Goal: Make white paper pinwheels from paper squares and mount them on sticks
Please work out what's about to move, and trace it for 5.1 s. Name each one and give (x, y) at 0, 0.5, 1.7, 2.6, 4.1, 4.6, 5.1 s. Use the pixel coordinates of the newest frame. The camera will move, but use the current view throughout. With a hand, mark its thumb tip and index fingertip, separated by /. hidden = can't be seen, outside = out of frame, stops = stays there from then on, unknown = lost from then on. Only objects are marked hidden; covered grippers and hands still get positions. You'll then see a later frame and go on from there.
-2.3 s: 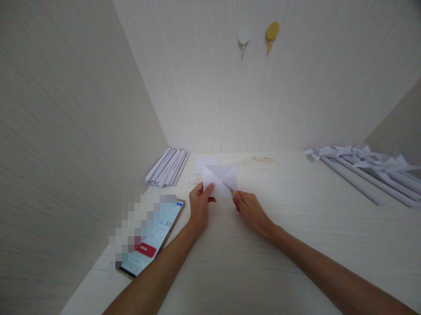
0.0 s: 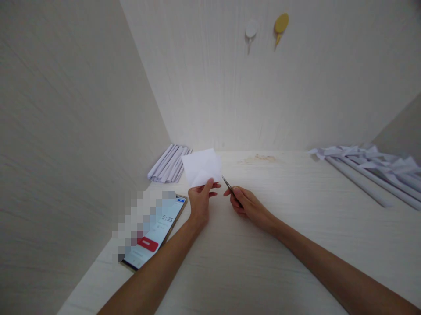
creased white paper square: (202, 167) (205, 169) (208, 169) (209, 170) (212, 171) stops
left hand: (213, 179)/(215, 181) (215, 180)/(218, 181) (218, 181)/(221, 182) (219, 181)/(221, 183) (223, 184)/(224, 184) stops

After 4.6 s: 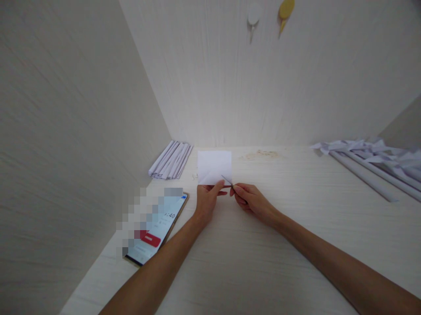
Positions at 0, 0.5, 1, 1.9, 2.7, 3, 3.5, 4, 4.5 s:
creased white paper square: (214, 167) (216, 168) (217, 169) (219, 169) (220, 170) (220, 170) (220, 171) (209, 164) (225, 170)
small metal thread snips: (233, 186) (233, 187) (233, 186) (234, 186) (234, 186) (234, 186) (235, 186) (238, 183) (251, 176)
left hand: (225, 180)/(225, 178) (226, 182)/(225, 179) (228, 184)/(226, 183) (229, 185)/(228, 181) (230, 184)/(229, 181) (230, 185)/(230, 181) (217, 177)/(215, 177) (203, 172)/(203, 186) (216, 176)/(217, 185)
right hand: (233, 186)/(232, 196) (233, 187)/(232, 196) (233, 187)/(233, 196) (233, 186)/(234, 196) (233, 186)/(235, 196) (233, 186)/(235, 196) (233, 186)/(232, 196) (237, 181)/(235, 189) (238, 182)/(245, 185)

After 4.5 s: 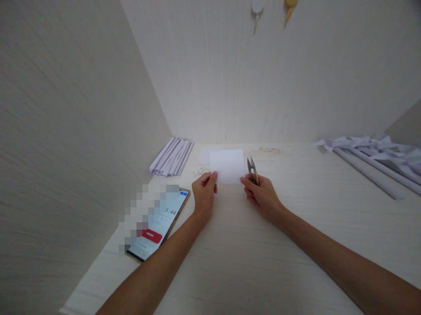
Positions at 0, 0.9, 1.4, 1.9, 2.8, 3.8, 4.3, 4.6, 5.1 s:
creased white paper square: (227, 166) (210, 161) (210, 160) (212, 161) stops
small metal thread snips: (253, 172) (248, 177) (234, 187) stops
right hand: (240, 179)/(247, 181) (250, 171)/(240, 178) (234, 183)/(229, 194) (234, 183)/(230, 196) (234, 183)/(230, 196) (234, 184)/(232, 196) (234, 184)/(233, 196) stops

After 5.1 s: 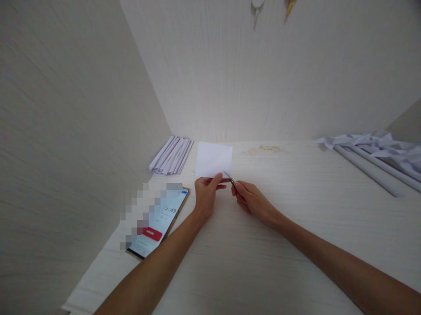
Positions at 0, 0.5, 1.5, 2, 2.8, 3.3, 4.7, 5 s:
creased white paper square: (214, 160) (216, 162) (220, 163) (221, 164) (221, 164) (223, 165) (232, 172) (212, 161)
small metal thread snips: (234, 185) (234, 183) (236, 182) (236, 181) (237, 182) (237, 182) (265, 168) (248, 175)
left hand: (223, 173)/(225, 176) (224, 174)/(227, 177) (231, 178)/(231, 176) (230, 179)/(231, 176) (230, 179)/(230, 175) (231, 180)/(230, 177) (234, 183)/(231, 186) (221, 172)/(224, 182)
right hand: (234, 183)/(235, 196) (235, 182)/(235, 196) (236, 180)/(237, 195) (236, 181)/(237, 195) (236, 181)/(237, 196) (236, 181)/(236, 196) (251, 170)/(257, 176) (248, 170)/(240, 178)

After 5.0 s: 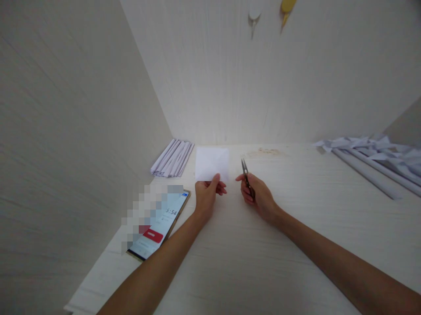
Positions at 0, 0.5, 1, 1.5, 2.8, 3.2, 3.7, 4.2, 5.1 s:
small metal thread snips: (247, 178) (234, 183) stops
left hand: (221, 175)/(224, 185) (220, 174)/(223, 177) (223, 174)/(226, 176) (223, 174)/(226, 176) (224, 175)/(226, 175) (224, 175)/(226, 175) (224, 176)/(228, 178) stops
right hand: (247, 173)/(240, 181) (236, 181)/(231, 193) (235, 182)/(232, 195) stops

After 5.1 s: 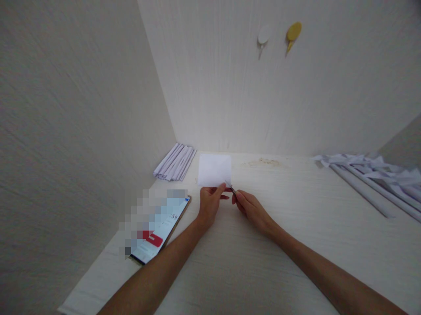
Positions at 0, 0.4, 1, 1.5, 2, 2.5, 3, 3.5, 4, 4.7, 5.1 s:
creased white paper square: (214, 171) (215, 171) (216, 171) (216, 171) (217, 171) (216, 171) (216, 172) (218, 174) (219, 174) (223, 180) (225, 178)
left hand: (227, 183)/(231, 186) (226, 183)/(230, 185) (227, 183)/(230, 187) (228, 184)/(231, 187) (227, 184)/(230, 186) (229, 184)/(230, 186) (223, 181)/(224, 182) (226, 184)/(225, 181) (226, 184)/(225, 179) (230, 190)/(229, 188) (231, 189)/(229, 185)

